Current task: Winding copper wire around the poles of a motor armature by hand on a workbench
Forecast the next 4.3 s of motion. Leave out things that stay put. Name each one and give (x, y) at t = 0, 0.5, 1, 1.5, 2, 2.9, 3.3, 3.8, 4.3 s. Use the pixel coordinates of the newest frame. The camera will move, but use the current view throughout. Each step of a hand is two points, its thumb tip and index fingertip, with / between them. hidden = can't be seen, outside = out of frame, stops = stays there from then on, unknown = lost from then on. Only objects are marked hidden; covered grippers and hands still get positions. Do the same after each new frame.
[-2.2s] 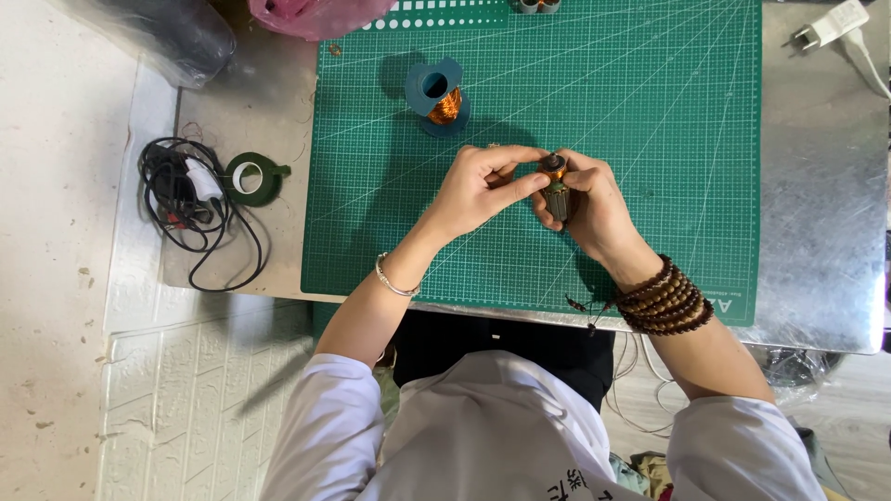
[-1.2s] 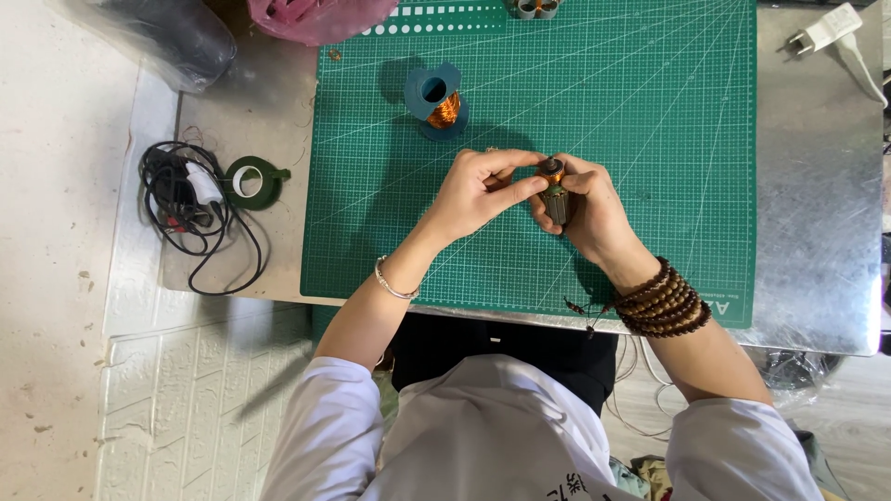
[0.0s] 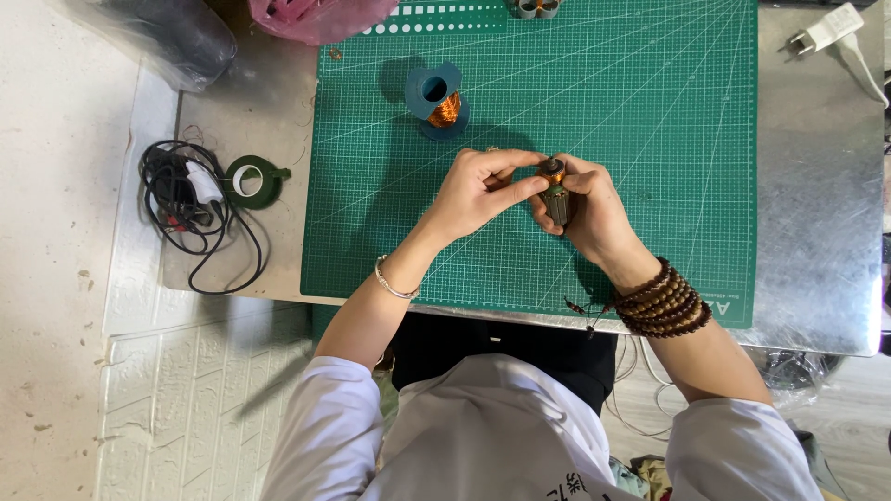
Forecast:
motor armature with copper commutator: (557, 195) (557, 196) (557, 196) (556, 196) (555, 206) (550, 194) (551, 201) (542, 183) (548, 190)
left hand: (541, 184)/(546, 156) (542, 185)/(546, 157) (542, 185)/(547, 156) (543, 185)/(546, 158) (548, 198)/(555, 171) (543, 183)/(546, 159) (545, 184)/(547, 168) (536, 164)/(534, 148) (534, 164)/(536, 154)
right hand: (567, 184)/(547, 189) (566, 184)/(548, 189) (567, 184)/(547, 188) (567, 185)/(547, 188) (568, 191)/(526, 193) (554, 191)/(526, 183) (557, 198)/(519, 181) (537, 175)/(519, 176) (556, 175)/(517, 171)

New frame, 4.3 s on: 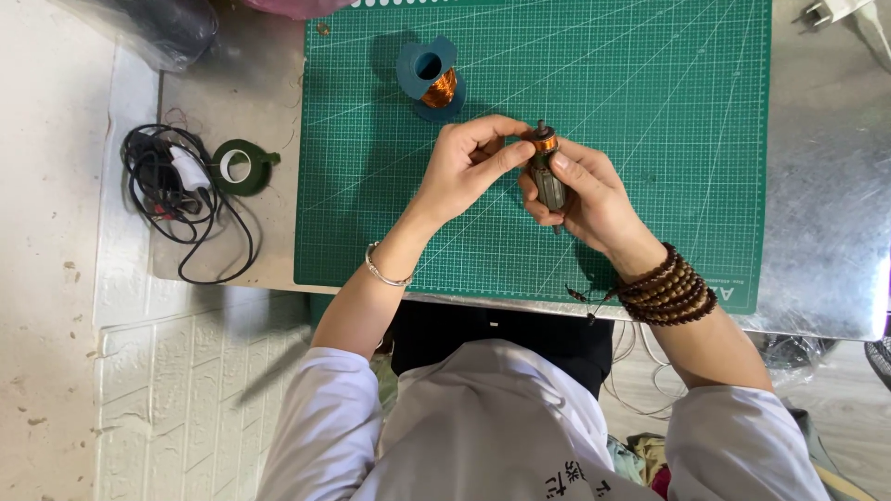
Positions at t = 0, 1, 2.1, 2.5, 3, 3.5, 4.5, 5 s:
motor armature with copper commutator: (548, 174) (550, 173) (549, 167) (553, 167) (555, 171) (558, 180) (562, 191) (560, 189)
left hand: (535, 147)/(537, 136) (530, 169)/(533, 165) (530, 190)/(530, 189) (530, 193)/(530, 192) (527, 185)/(528, 186) (525, 179)/(528, 178) stops
right hand: (557, 158)/(516, 154) (558, 162)/(527, 167) (529, 174)/(532, 156) (526, 168)/(538, 147) (535, 173)/(536, 170) (569, 174)/(544, 171) (574, 186)/(553, 186) (565, 190)/(543, 187)

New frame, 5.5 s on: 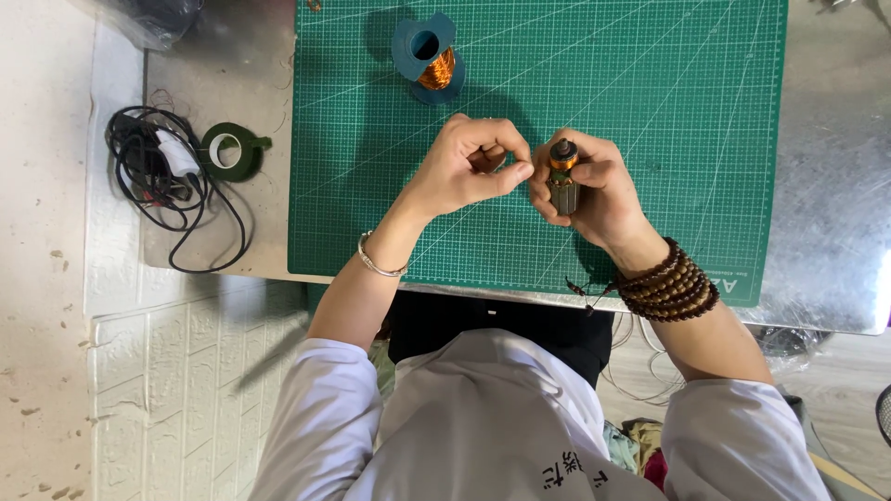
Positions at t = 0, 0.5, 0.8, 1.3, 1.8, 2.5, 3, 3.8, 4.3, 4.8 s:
motor armature with copper commutator: (564, 181) (564, 180) (561, 179) (562, 181) (563, 182) (561, 162) (547, 165) (558, 174) (558, 181) (551, 181)
left hand: (533, 170)/(536, 168) (534, 170)/(536, 166) (532, 165)/(535, 163) (529, 163)/(532, 161) (531, 167)/(534, 163) (522, 145)/(527, 140) (523, 144)/(529, 144) (532, 154)/(537, 150) (539, 159)/(547, 137) (543, 157)/(555, 136)
right hand: (574, 182)/(545, 180) (576, 177)/(542, 179) (571, 168)/(537, 171) (572, 174)/(536, 176) (572, 176)/(539, 181) (542, 162)/(553, 146) (555, 149)/(528, 144) (566, 154)/(543, 158) (571, 161)/(536, 168) (564, 159)/(512, 142)

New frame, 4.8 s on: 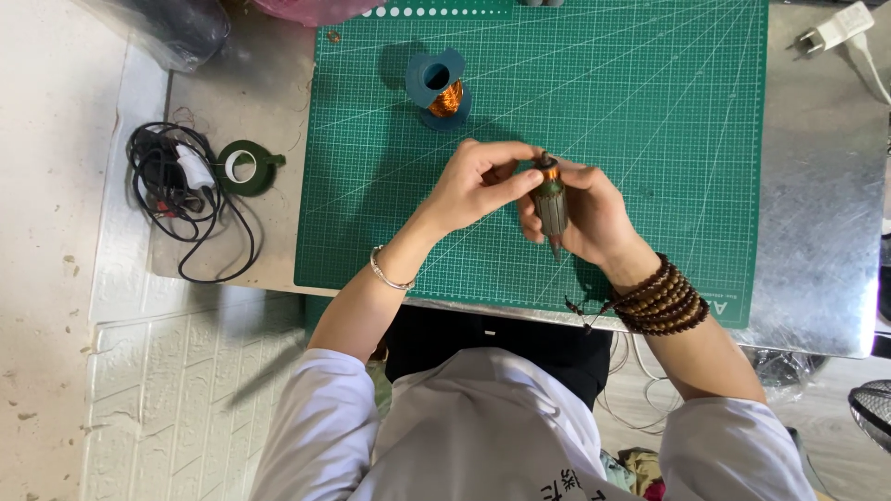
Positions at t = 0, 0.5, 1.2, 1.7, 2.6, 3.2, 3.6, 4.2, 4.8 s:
motor armature with copper commutator: (551, 200) (548, 172) (548, 173) (547, 175) (550, 181) (551, 190) (552, 195) (555, 199) (554, 213)
left hand: (545, 178)/(556, 159) (537, 157)/(540, 132) (527, 157)/(529, 159) (529, 173)/(529, 173) (526, 169)/(524, 169) (532, 176)/(532, 175) (535, 182)/(533, 179) (536, 187)/(542, 173) (547, 204)/(562, 179)
right hand: (563, 181)/(515, 164) (533, 179)/(524, 161) (533, 182)/(526, 162) (532, 182)/(526, 165) (549, 184)/(529, 175) (560, 187)/(532, 186) (562, 189)/(542, 195) (570, 188)/(543, 196) (569, 189)/(525, 219)

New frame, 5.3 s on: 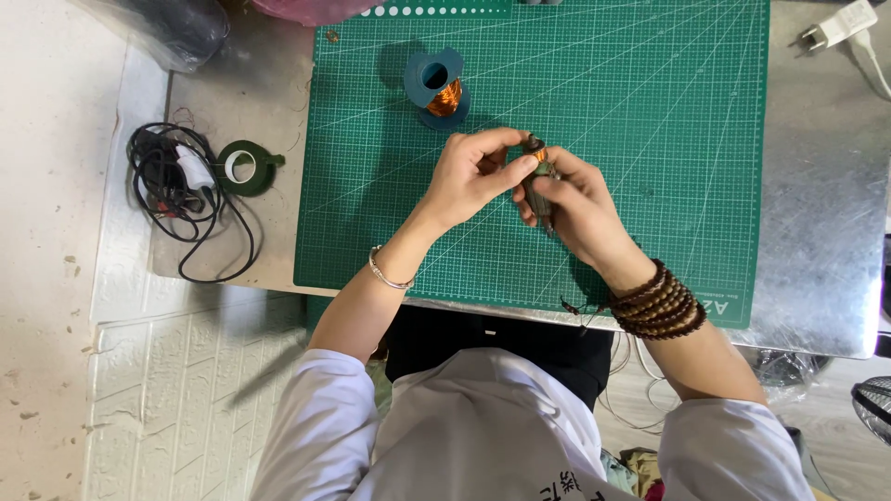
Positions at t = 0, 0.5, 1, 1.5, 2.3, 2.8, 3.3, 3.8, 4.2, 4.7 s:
motor armature with copper commutator: (540, 181) (548, 185) (551, 195) (542, 173) (549, 182) stops
left hand: (534, 161)/(539, 143) (541, 166)/(540, 149) (548, 175)/(555, 156) (540, 157)/(541, 140) (538, 156)/(546, 149) (536, 160)/(537, 148) (533, 177)/(536, 173) (529, 178)/(536, 175) (534, 184)/(538, 177) (533, 186)/(538, 182)
right hand: (534, 181)/(516, 171) (538, 180)/(524, 179) (553, 193)/(515, 181) (523, 184)/(521, 175) (529, 185)/(521, 179) (535, 187)/(527, 185) (535, 184)/(529, 184) (533, 186)/(528, 183) (526, 180)/(528, 176) (527, 182)/(526, 178)

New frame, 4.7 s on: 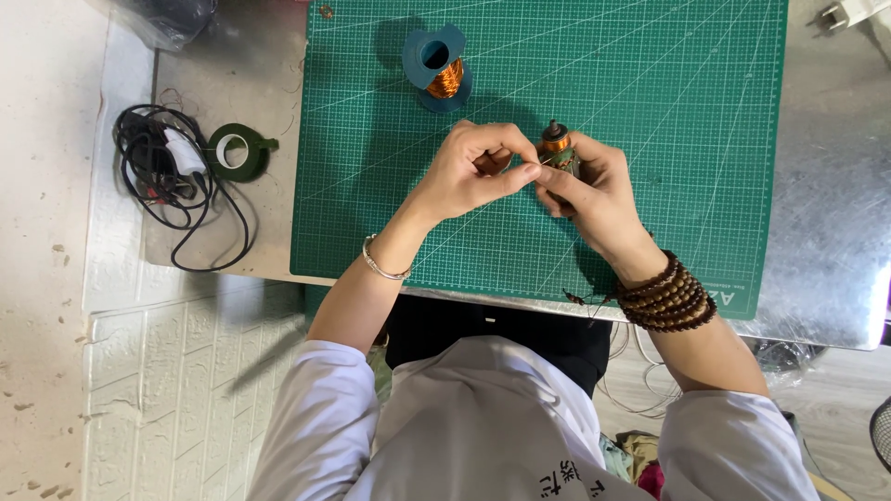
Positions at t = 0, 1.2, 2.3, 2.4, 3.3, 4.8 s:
motor armature with copper commutator: (561, 166) (557, 177) (550, 152) (549, 152) (547, 172) (551, 185)
left hand: (540, 172)/(545, 168) (538, 163)/(544, 158) (539, 132)/(549, 116) (538, 133)/(548, 117) (547, 150)/(562, 137) (551, 167)/(568, 147)
right hand: (533, 167)/(532, 163) (556, 181)/(527, 177) (542, 158)/(546, 139) (547, 158)/(543, 141) (563, 163)/(521, 146) (576, 168)/(525, 161)

